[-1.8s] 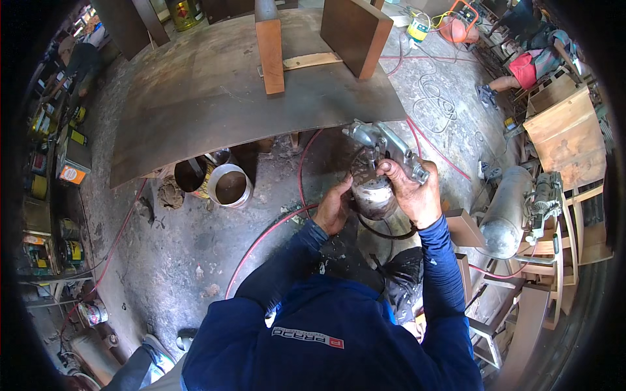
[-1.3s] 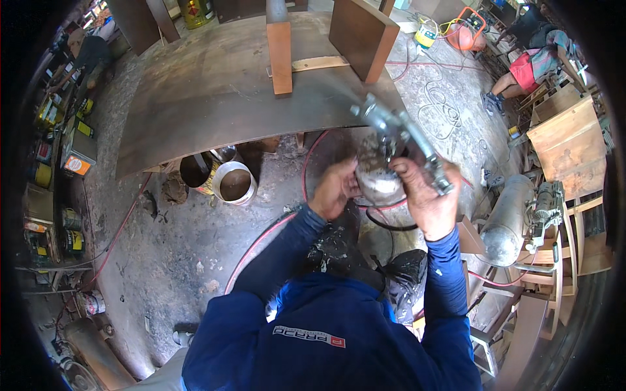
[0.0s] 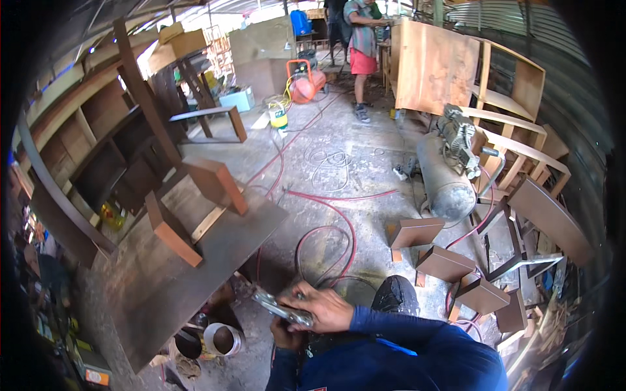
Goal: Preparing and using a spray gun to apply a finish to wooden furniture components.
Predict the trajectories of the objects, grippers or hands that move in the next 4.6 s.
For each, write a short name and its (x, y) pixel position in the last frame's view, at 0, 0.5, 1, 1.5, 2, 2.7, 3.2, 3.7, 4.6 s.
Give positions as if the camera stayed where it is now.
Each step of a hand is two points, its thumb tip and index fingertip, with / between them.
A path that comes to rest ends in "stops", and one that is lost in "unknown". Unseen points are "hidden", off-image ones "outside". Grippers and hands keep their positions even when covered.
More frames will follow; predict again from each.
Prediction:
metal spray gun with paint cup: (282, 311) (315, 291) (277, 313) (281, 338) (300, 322) (330, 326) (326, 324) (332, 324) hidden
small wooden shim block: hidden hidden hidden hidden hidden (155, 286) (176, 258) (206, 264) (207, 267)
left hand: (277, 310)/(286, 298) (289, 306)/(290, 293) (271, 332)/(265, 325) (279, 361)/(267, 349) (295, 346)/(295, 334) (159, 289)/(147, 283) (179, 254)/(175, 249) (211, 262)/(201, 260) (203, 242)/(187, 209)
right hand: (293, 326)/(281, 296) (327, 305)/(323, 290) (277, 312)/(270, 304) (269, 340)/(260, 326) (296, 334)/(285, 331) (327, 332)/(325, 321) (326, 331)/(328, 321) (334, 330)/(330, 320) (285, 328)/(282, 318)

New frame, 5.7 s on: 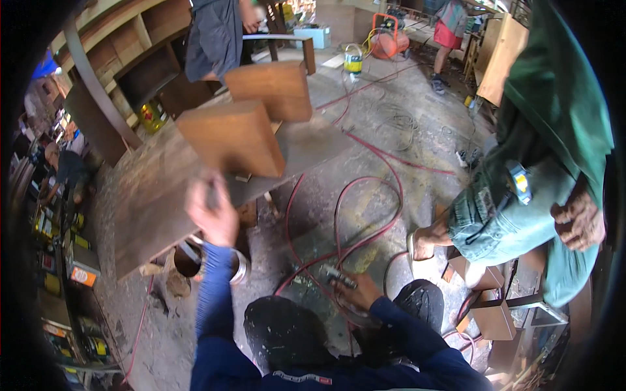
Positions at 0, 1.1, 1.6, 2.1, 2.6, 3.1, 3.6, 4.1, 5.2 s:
metal spray gun with paint cup: (338, 282) (353, 188) (353, 193) (371, 232) (379, 210) (396, 194) (393, 218) (390, 224) (396, 204)
left hand: (234, 177)/(227, 166) (313, 204)/(326, 203) (320, 217)/(335, 214) (346, 251)/(360, 247) (346, 234)/(358, 228) (352, 222)/(364, 219) (361, 239)/(374, 237) (361, 245)/(370, 246) (369, 225)/(378, 224)
right hand: (336, 287)/(341, 281) (376, 202)/(369, 195) (367, 198)/(366, 195) (381, 229)/(378, 227) (401, 223)/(396, 218) (422, 207)/(411, 198) (408, 220)/(401, 218) (404, 214)/(396, 216) (416, 192)/(407, 193)

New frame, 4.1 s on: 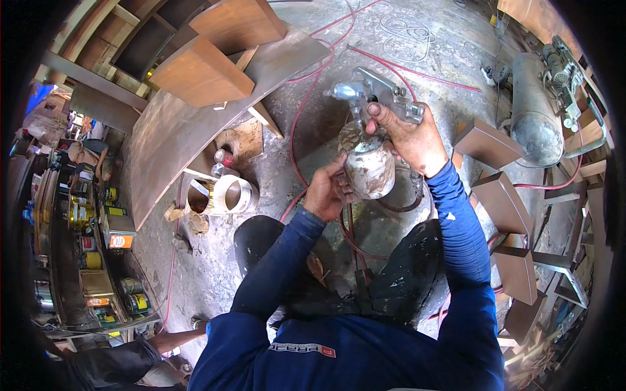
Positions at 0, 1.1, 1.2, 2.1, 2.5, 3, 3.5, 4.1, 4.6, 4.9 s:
metal spray gun with paint cup: (368, 130) (364, 103) (373, 116) (403, 110) (362, 46) (359, 56) (371, 93) (355, 73) (372, 14) (384, 50)
left hand: (341, 158)/(358, 159) (340, 133)/(360, 133) (347, 141)/(367, 143) (381, 139)/(394, 137) (325, 80)/(336, 75) (328, 102)/(345, 98) (352, 128)/(372, 128) (334, 119)/(351, 115) (338, 43)/(351, 61) (355, 74)/(368, 89)
right hand: (370, 113)/(366, 118) (370, 80)/(367, 86) (369, 89)/(369, 95) (424, 87)/(416, 93) (397, 13)/(381, 18) (376, 36)/(373, 42) (374, 66)/(373, 76) (362, 45)/(358, 58) outside (381, 12)/(386, 33)

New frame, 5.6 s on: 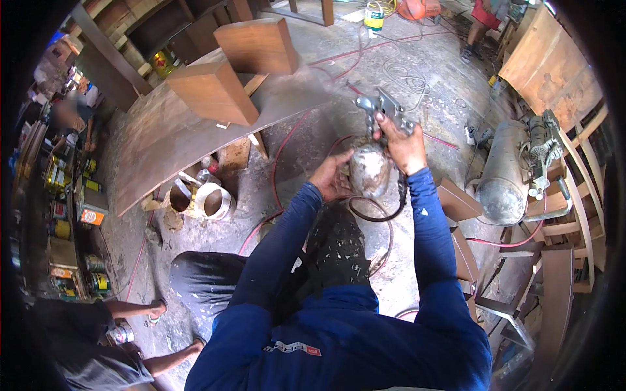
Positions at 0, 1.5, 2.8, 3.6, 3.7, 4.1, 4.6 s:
metal spray gun with paint cup: (375, 140) (408, 228) hidden (319, 163) (312, 172) (303, 167) (274, 198)
wooden furniture piece of two joined panels: (234, 73) (230, 74) (193, 97) (193, 99) stops
left hand: (352, 150)/(359, 165) (203, 90)/(213, 54) (208, 110)/(204, 85) (181, 113)/(167, 85) (160, 81)/(145, 59) (112, 211)/(115, 206) (112, 204)/(110, 199)
right hand: (380, 117)/(377, 124) (411, 219)/(413, 222) (328, 160)/(322, 157) (318, 161)/(321, 162) (311, 167)/(318, 169) (298, 165)/(308, 161) (262, 202)/(276, 195)

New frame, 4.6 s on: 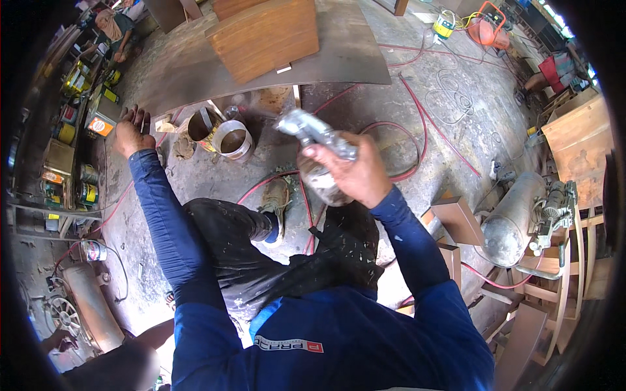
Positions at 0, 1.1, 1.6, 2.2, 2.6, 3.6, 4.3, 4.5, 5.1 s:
metal spray gun with paint cup: (319, 152) (425, 143) (370, 147) (321, 149) (371, 114) (314, 74) (373, 62) (325, 72) (355, 107)
left hand: (128, 113)/(126, 108) (205, 121)/(214, 115) (338, 152)/(354, 145) (296, 163)/(312, 154) (333, 124)/(349, 119) (279, 116)/(301, 114) (328, 103)/(349, 105) (289, 116)/(313, 113) (316, 144)/(330, 135)
right hand: (307, 151)/(319, 150) (425, 144)/(427, 138) (381, 153)/(377, 150) (330, 160)/(333, 147) (380, 118)/(385, 109) (306, 36)/(303, 52) (371, 22)/(365, 32) (303, 35)/(317, 54) (366, 100)/(361, 97)

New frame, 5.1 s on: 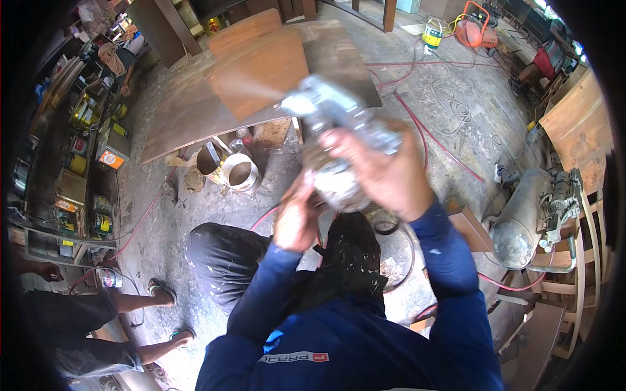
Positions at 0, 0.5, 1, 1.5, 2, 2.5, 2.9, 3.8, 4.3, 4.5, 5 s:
metal spray gun with paint cup: (335, 139) (409, 138) (341, 144) (395, 151) (351, 157) (322, 153) (322, 160) (375, 138) (318, 178) (386, 160) (329, 181)
left hand: (307, 175)/(320, 164) (376, 151)/(386, 149) (313, 176)/(324, 164) (373, 165)/(383, 166) (330, 178)/(344, 177) (303, 175)/(316, 164) (303, 181)/(315, 169) (346, 152)/(355, 147) (301, 195)/(312, 183) (356, 170)/(365, 165) (308, 201)/(318, 188)
right hand: (333, 136)/(333, 131) (411, 130)/(411, 131) (337, 150)/(337, 139) (394, 131)/(393, 134) (347, 149)/(354, 150) (310, 161)/(316, 153) (317, 173)/(319, 160) (377, 140)/(376, 139) (322, 189)/(323, 178) (389, 160)/(387, 160) (331, 197)/(340, 179)

